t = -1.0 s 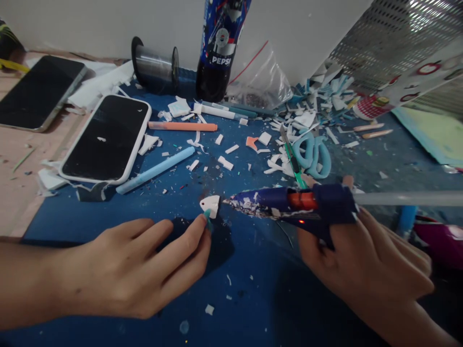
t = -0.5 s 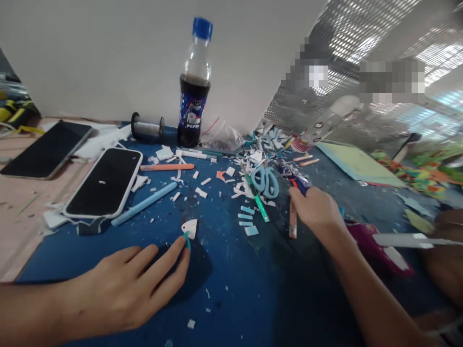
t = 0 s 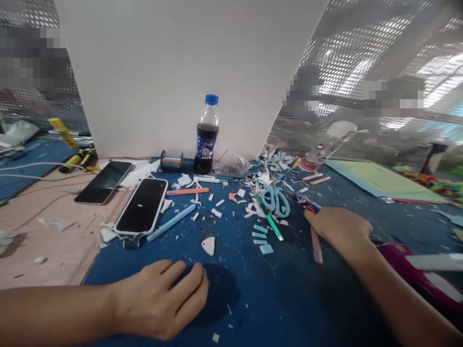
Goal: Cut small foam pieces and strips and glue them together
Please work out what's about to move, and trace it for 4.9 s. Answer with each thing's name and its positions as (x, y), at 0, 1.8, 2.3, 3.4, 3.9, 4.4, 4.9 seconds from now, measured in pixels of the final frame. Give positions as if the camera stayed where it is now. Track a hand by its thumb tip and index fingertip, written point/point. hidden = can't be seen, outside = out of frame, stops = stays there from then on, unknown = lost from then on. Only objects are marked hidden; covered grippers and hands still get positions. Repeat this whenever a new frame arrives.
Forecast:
dark blue hot glue gun: (313, 208) hidden (319, 220) stops
light blue scissors: (271, 196) (297, 194) (244, 157) (177, 165) (177, 163) (178, 163) (174, 163)
foam fish skeleton: hidden hidden (189, 196) (176, 194) (176, 193) (181, 196) (182, 195)
left hand: (196, 297)/(205, 280) (155, 157)/(155, 166) (159, 164)/(159, 171) (136, 150)/(132, 162) (133, 152)/(130, 163) (132, 163)/(132, 173) (131, 165)/(130, 176)
right hand: (301, 207)/(314, 225) (310, 200)/(321, 194) (256, 158)/(255, 148) (175, 159)/(189, 185) (175, 156)/(189, 183) (177, 157)/(188, 179) (172, 159)/(189, 177)

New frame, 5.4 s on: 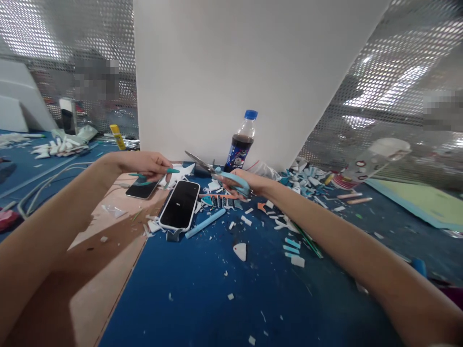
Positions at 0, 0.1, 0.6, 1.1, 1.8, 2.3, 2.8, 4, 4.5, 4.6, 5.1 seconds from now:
light blue scissors: (218, 174) (224, 176) (230, 187) (234, 191) stops
foam fish skeleton: (219, 202) (219, 202) (219, 202) (210, 205) (292, 167) hidden hidden hidden hidden hidden hidden
left hand: (174, 173)/(165, 181) (167, 168)/(159, 178) (163, 166)/(157, 176) (186, 173)/(178, 182) (209, 192)/(201, 205) (252, 247)/(255, 260) (250, 251)/(254, 273) (244, 229)/(241, 239) (246, 238)/(235, 245) (245, 236)/(237, 245) (254, 239)/(247, 250)
right hand: (216, 179)/(230, 190) (222, 184)/(235, 193) (237, 189)/(237, 183) (210, 213)/(211, 200) (303, 153)/(306, 156) (238, 237)/(250, 238) (256, 250)/(274, 282) (263, 234)/(274, 259) (271, 224)/(259, 245) (277, 225)/(267, 241) (261, 239)/(268, 262)

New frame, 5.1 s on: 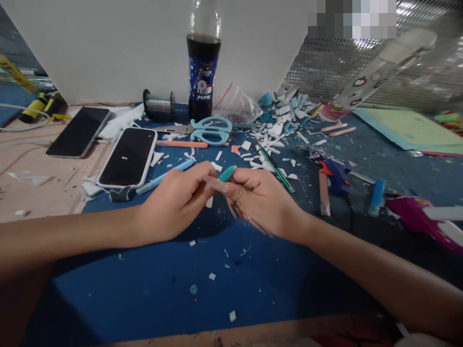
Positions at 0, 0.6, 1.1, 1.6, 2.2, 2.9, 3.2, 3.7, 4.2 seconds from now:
left hand: (214, 181)/(204, 195) (214, 201)/(206, 173) (212, 189)/(202, 192) (203, 189)/(196, 200) (207, 192)/(198, 205) (215, 210)/(210, 218) (211, 213)/(201, 224) (212, 211)/(202, 179) (205, 216)/(198, 192)
right hand: (215, 178)/(230, 204) (216, 184)/(230, 213) (214, 190)/(222, 213) (240, 199)/(252, 216) (250, 197)/(267, 209) (274, 169)/(260, 178) (217, 193)/(229, 226) (221, 183)/(229, 206) (217, 189)/(226, 215)

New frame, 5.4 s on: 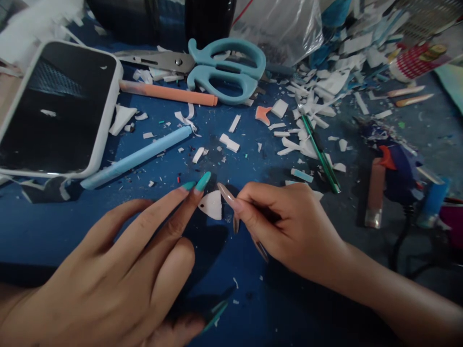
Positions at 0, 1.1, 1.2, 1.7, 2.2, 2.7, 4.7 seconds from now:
left hand: (202, 312)/(176, 263) (194, 275)/(176, 254) (192, 271)/(176, 252) (188, 258)/(180, 247) (191, 266)/(180, 249) (190, 267)/(181, 250) (184, 319)/(204, 270)

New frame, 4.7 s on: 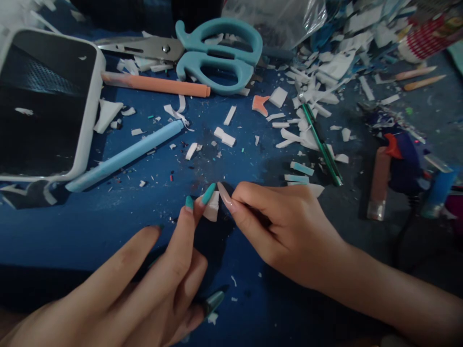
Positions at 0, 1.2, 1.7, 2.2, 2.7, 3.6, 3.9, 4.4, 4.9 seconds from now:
left hand: (182, 317)/(202, 269) (184, 303)/(202, 263) (198, 293)/(182, 257) (192, 257)/(179, 228) (216, 216)/(219, 164) (181, 208)/(184, 178) (180, 207)/(186, 178) (181, 206)/(184, 170) (177, 199)/(184, 169)
right hand: (233, 200)/(256, 227) (228, 203)/(237, 220) (230, 201)/(242, 222) (230, 199)/(255, 225) (234, 185)/(257, 219) (245, 192)/(241, 175) (249, 191)/(243, 174) (270, 181)/(265, 170) (253, 233)/(266, 204)

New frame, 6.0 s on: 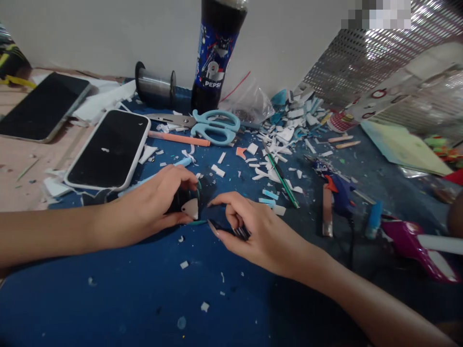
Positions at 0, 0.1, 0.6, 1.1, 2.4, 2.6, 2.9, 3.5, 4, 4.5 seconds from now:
small light blue foam strip: (270, 195) (270, 195) (270, 195) (270, 195) (273, 194) (275, 185) (267, 185) (218, 242) (212, 256) (211, 272)
left hand: (191, 212)/(196, 189) (192, 213)/(196, 188) (190, 212)/(196, 188) (192, 208)/(192, 184) (188, 202)/(191, 177) (189, 202)/(194, 182) (191, 208)/(197, 186) (211, 239)/(234, 217) (196, 250)/(243, 226) (208, 296)/(226, 211)
right hand: (220, 228)/(212, 209) (220, 230)/(211, 211) (221, 230)/(211, 210) (292, 212)/(288, 190) (277, 197)/(270, 181) (273, 191)/(268, 176) (268, 180)/(268, 169) (231, 239)/(243, 210) (218, 242)/(221, 255) (218, 263)/(225, 281)

